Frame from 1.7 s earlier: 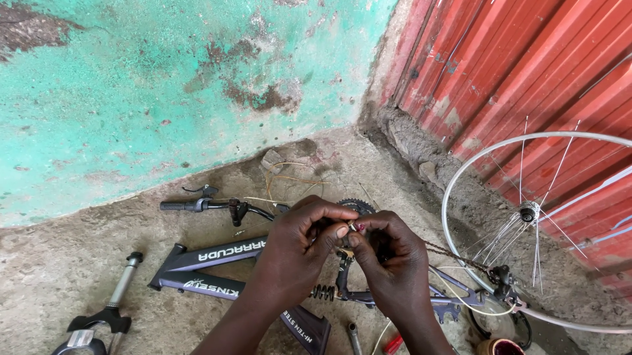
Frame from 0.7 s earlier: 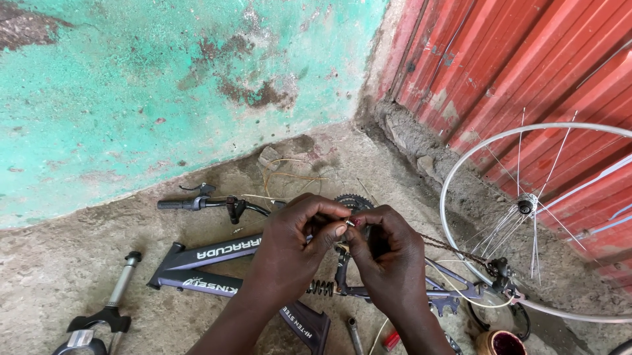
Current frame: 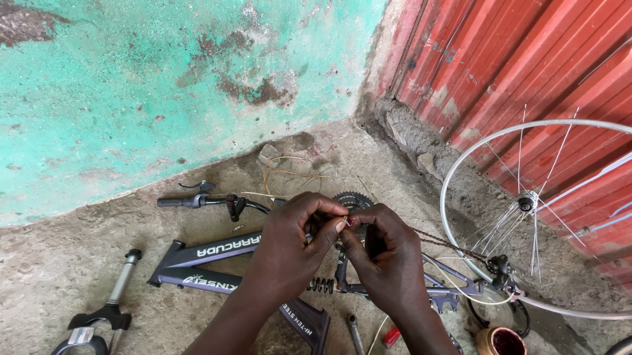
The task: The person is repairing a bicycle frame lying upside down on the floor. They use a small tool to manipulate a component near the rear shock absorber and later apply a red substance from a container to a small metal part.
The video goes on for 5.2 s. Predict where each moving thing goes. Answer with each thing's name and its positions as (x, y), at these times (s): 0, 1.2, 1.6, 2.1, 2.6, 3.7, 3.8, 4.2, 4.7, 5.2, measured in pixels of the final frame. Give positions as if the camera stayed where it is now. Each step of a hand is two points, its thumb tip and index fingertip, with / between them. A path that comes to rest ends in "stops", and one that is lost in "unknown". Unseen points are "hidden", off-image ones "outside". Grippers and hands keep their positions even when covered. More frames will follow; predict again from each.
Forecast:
small metal bearing ring: (348, 222) (339, 217) (340, 220) (335, 212) (340, 209) (329, 206) (322, 204) (331, 206) (344, 220) (343, 218)
small metal bearing ring: hidden hidden hidden hidden hidden hidden hidden (372, 232) (369, 222) (374, 218)
left hand: (340, 226)/(344, 218) (335, 221)/(344, 212) (336, 225)/(341, 214) (330, 218)/(334, 210) (336, 220)/(338, 208) (329, 219)/(330, 204) (319, 214)/(320, 201) (324, 213)/(324, 201) (337, 213)/(339, 215) (336, 213)/(342, 214)
right hand: (343, 237)/(347, 227) (341, 241)/(343, 221) (341, 240)/(343, 221) (339, 242)/(344, 222) (348, 234)/(351, 210) (366, 220)/(373, 198) (373, 226)/(375, 211) (375, 237)/(384, 208) (378, 223)/(388, 192) (383, 218)/(390, 194)

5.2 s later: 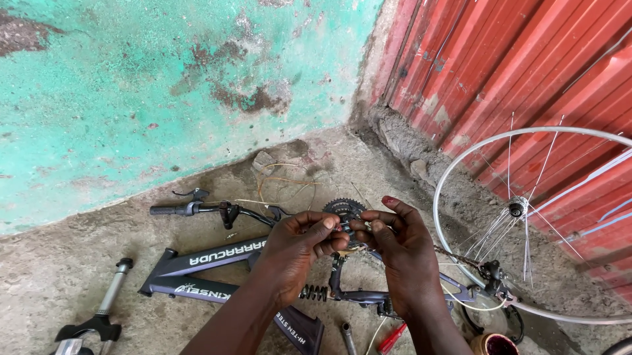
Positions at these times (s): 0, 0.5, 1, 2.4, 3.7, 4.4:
small metal bearing ring: (368, 226) (355, 231) (353, 230) (350, 234) (347, 230) (347, 231)
left hand: (331, 220)/(337, 222) (348, 233)/(354, 238) (347, 231)/(352, 237) (344, 237)/(346, 235) (340, 231)/(345, 234) (340, 236)/(344, 233)
right hand: (378, 225)/(384, 202) (366, 228)/(372, 200) (359, 233)/(366, 193) (356, 236)/(361, 204) (362, 241)/(347, 230) (367, 243)/(353, 224)

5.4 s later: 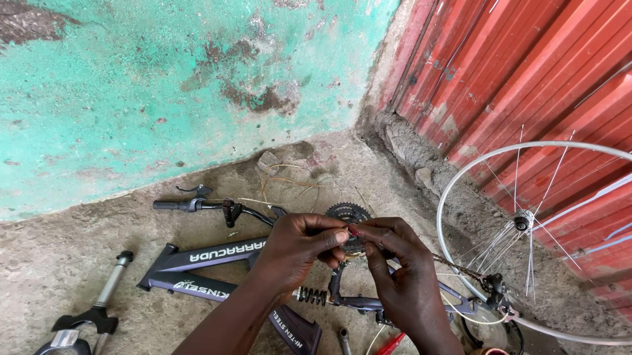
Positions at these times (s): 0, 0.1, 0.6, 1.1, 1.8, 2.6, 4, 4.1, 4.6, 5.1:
right hand: (367, 250)/(352, 230) (368, 251)/(352, 232) (356, 257)/(361, 238) (357, 253)/(365, 239) (362, 249)/(369, 241) (356, 251)/(365, 244) (361, 256)/(353, 237) (362, 257)/(356, 236) (351, 259)/(354, 235) (351, 257)/(355, 236)

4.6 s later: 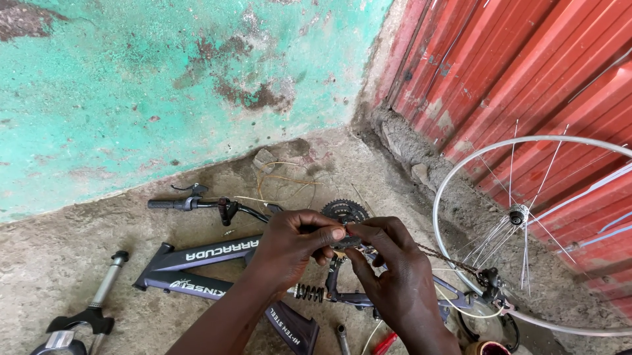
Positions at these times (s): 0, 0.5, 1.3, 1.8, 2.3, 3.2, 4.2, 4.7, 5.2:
left hand: (340, 234)/(340, 233) (340, 233)/(339, 235) (343, 236)/(342, 240) (346, 239)/(344, 246) (345, 236)/(346, 244) (342, 232)/(340, 239) stops
right hand: (348, 256)/(350, 233) (348, 254)/(351, 233) (349, 251)/(372, 205) (345, 249)/(368, 204) (347, 247)/(374, 201) (347, 254)/(351, 217) (358, 251)/(354, 233) (349, 259)/(346, 229) (352, 259)/(346, 234)

